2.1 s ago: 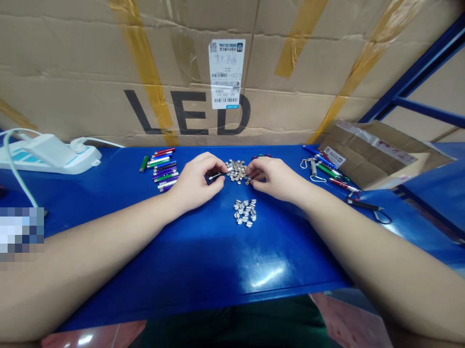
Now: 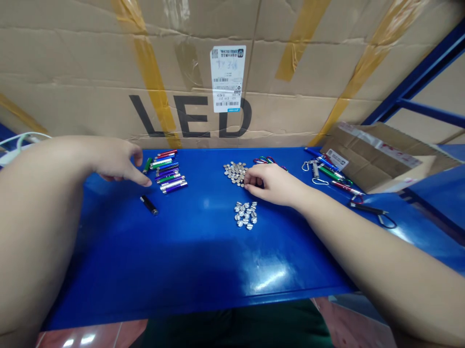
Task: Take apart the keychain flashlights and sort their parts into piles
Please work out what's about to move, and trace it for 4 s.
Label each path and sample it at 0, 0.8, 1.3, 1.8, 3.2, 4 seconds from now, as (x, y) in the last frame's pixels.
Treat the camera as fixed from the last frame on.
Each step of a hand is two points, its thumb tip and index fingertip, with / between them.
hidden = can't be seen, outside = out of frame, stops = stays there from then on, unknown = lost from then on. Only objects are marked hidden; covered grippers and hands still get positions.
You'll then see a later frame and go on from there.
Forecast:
black flashlight body: (149, 205) (184, 196) (182, 195) stops
left hand: (154, 182)/(139, 172) (182, 202)/(174, 201) (189, 182)/(188, 159) (180, 175)/(181, 154) (174, 156)/(168, 144) (172, 160)/(173, 152)
right hand: (247, 186)/(247, 189) (287, 162)/(289, 163) (326, 158)/(324, 159) unknown

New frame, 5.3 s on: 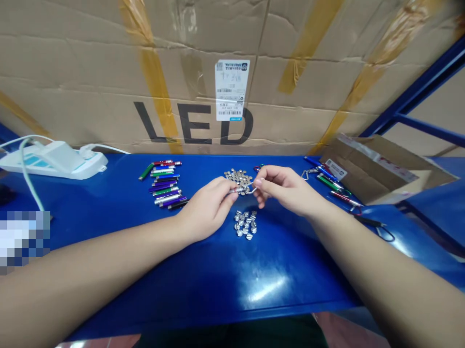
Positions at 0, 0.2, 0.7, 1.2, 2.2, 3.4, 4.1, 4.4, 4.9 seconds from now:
silver flashlight body: (232, 190) (234, 189) (226, 192) (232, 192) (229, 194) (232, 192) (234, 196) (240, 198) (239, 195)
silver carabiner: (251, 189) (247, 186) (248, 186) (249, 188) (239, 188) (250, 178) hidden hidden hidden
left hand: (236, 193)/(240, 194) (234, 194)/(243, 185) (238, 193)/(241, 191) (239, 194)/(244, 194) (249, 204)/(240, 193) (245, 195)/(241, 185) (243, 200)/(247, 193) (243, 199)/(243, 205) (242, 194)/(242, 205)
right hand: (252, 181)/(258, 187) (250, 184)/(254, 189) (248, 193)/(250, 189) (250, 192)/(246, 191) (241, 187)/(244, 187) (255, 181)/(251, 177) (246, 198)/(255, 203) (248, 200)/(252, 205) (250, 197)/(249, 200)

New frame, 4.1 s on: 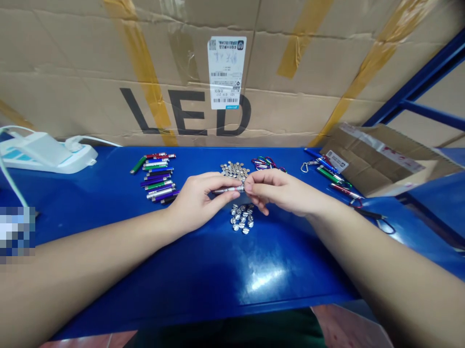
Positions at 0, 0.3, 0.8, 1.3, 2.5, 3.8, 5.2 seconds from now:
silver flashlight end cap: (245, 188) (244, 191) (241, 188) (242, 196) (258, 213) hidden hidden
left hand: (238, 193)/(243, 186) (238, 192)/(239, 198) (237, 187)/(237, 199) (235, 189)/(228, 206) (235, 191)/(237, 188) (233, 196)/(240, 208) (226, 198)/(231, 201)
right hand: (240, 191)/(251, 197) (243, 193)/(248, 198) (245, 190)/(245, 194) (244, 199)/(246, 202) (265, 218)/(272, 224) (233, 177)/(229, 193) (256, 186)/(248, 179)

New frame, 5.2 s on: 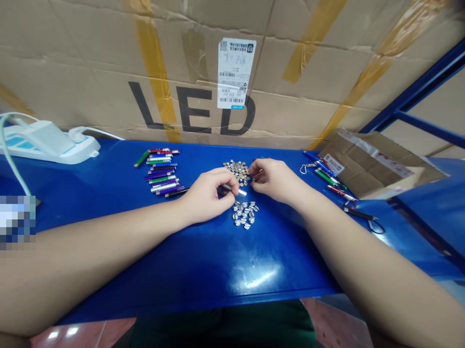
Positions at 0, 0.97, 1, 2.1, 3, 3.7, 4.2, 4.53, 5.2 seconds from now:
silver flashlight body: (235, 190) (236, 190) (236, 190) (233, 188) (229, 181) (224, 176) (221, 175) (221, 178) (222, 179)
left hand: (230, 193)/(235, 196) (230, 194)/(235, 197) (230, 194)/(235, 197) (228, 191)/(232, 194) (225, 186)/(229, 187) (222, 180)/(226, 182) (218, 180)/(225, 184) (219, 181)/(225, 186) (221, 183)/(226, 188)
right hand: (258, 184)/(251, 176) (255, 181)/(249, 185) (255, 181)/(249, 184) (243, 179)/(241, 185) (247, 177)/(245, 181) (240, 185)/(232, 166) (240, 180)/(234, 160) (248, 189)/(255, 176) (237, 182)/(242, 180)

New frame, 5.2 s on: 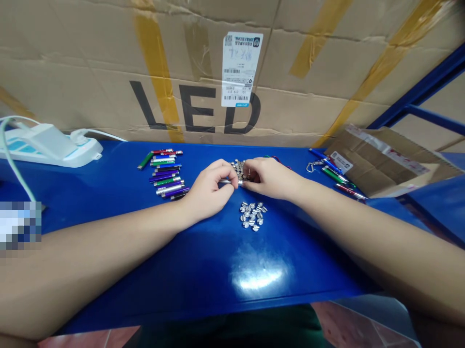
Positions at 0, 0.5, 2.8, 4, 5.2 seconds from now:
silver flashlight body: (230, 181) (230, 181) (196, 191) (183, 200) (183, 200)
red flashlight body: (347, 189) (347, 189) hidden (255, 185) (238, 178)
red carabiner: hidden hidden hidden (276, 181) (264, 177)
left hand: (229, 184)/(235, 190) (229, 184)/(234, 189) (184, 197)/(192, 192) (252, 196)/(251, 184) (242, 182)/(238, 180)

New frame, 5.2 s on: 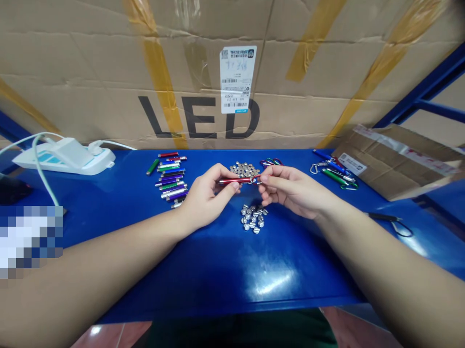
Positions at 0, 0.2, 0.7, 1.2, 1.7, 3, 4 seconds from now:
red flashlight body: (234, 181) (234, 188) (235, 184) (241, 184) (233, 192) (230, 184) (237, 194)
red carabiner: (262, 180) (262, 183) (256, 182) (257, 181) (251, 181) (268, 187) hidden
left hand: (239, 185)/(236, 183) (242, 192)/(233, 189) (243, 188)/(248, 183) (242, 188)/(252, 180) (248, 194)/(240, 187) (244, 184)/(236, 181) (251, 198)/(253, 192)
right hand: (258, 178)/(262, 182) (260, 178)/(263, 183) (257, 183)/(258, 181) (253, 187)/(252, 178) (250, 182)/(254, 178) (260, 185)/(269, 183) (251, 193)/(262, 207)

